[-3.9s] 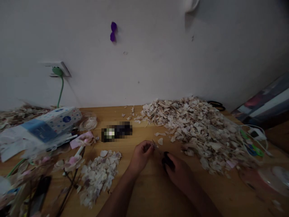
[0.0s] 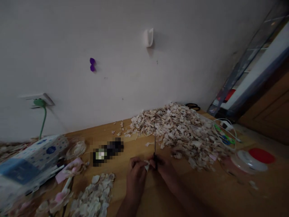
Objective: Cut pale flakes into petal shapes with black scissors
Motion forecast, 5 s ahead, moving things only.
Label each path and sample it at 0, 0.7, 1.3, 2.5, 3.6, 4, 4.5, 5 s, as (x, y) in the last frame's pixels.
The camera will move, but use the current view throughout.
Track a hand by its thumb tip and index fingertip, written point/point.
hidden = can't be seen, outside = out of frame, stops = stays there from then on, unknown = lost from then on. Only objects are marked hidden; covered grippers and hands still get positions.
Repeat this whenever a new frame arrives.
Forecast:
black-handled scissors: (155, 156) (154, 159) (150, 161) (145, 168) (154, 162) (153, 162) (154, 160) (145, 169)
pale flake: (147, 166) (147, 159) (145, 162) (130, 158) (143, 160) (146, 165) (143, 160) (131, 159)
left hand: (144, 166)/(147, 164) (150, 163)/(149, 161) (149, 163)/(148, 164) (134, 160)/(131, 159) (145, 163)/(146, 167) (146, 164)/(146, 162) (144, 163)/(144, 163) (135, 160)/(132, 159)
right hand: (150, 160)/(149, 160) (154, 163)/(152, 160) (153, 165)/(148, 158) (146, 174)/(147, 175) (148, 166)/(149, 163) (153, 167)/(151, 161) (148, 164)/(150, 162) (144, 178)/(146, 174)

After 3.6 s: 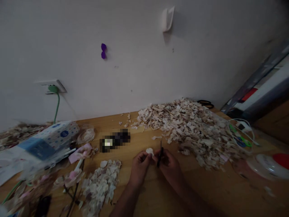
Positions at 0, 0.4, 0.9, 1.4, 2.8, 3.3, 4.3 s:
black-handled scissors: (160, 154) (159, 154) (160, 152) (151, 160) stops
pale flake: (149, 151) (152, 156) (149, 151) (138, 149) (138, 148) (139, 147) (142, 148)
left hand: (151, 154)/(152, 159) (152, 156)/(152, 154) (151, 154)/(150, 155) (142, 151)/(138, 150) (142, 150)/(139, 151) (142, 150)/(140, 152) (143, 151)/(142, 153)
right hand: (154, 157)/(156, 154) (158, 159)/(157, 153) (155, 155)/(156, 154) (150, 168)/(151, 165) (151, 166)/(152, 166) (152, 166)/(152, 166) (152, 165)/(151, 164)

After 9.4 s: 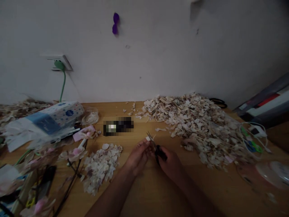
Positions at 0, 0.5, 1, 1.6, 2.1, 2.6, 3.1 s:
left hand: (149, 142)/(151, 143) (145, 139)/(145, 140) stops

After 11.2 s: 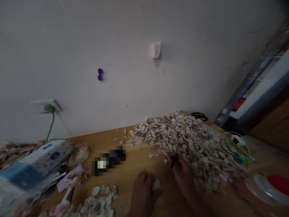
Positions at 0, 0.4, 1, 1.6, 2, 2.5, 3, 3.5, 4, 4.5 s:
black-handled scissors: (174, 160) (157, 177) (158, 175) (161, 169) (150, 178) (152, 181) (157, 180) (159, 176) (160, 173) (159, 173)
pale flake: (157, 184) hidden hidden (143, 168) (135, 167) (135, 168) (146, 171) (150, 169) stops
left hand: (158, 191)/(157, 182) (152, 182)/(155, 177) (146, 172)/(147, 167) (144, 170)/(144, 171) (136, 168)/(134, 169) (136, 168)/(133, 167) (147, 171)/(146, 175) (150, 172)/(151, 174) (152, 173)/(151, 170) (151, 173)/(150, 170)
right hand: (169, 158)/(169, 155) (161, 179)/(154, 175) (156, 179)/(153, 177) (154, 171)/(154, 173) (151, 184)/(150, 186) (152, 186)/(151, 186) (155, 185)/(150, 174) (152, 176)/(153, 173) stops

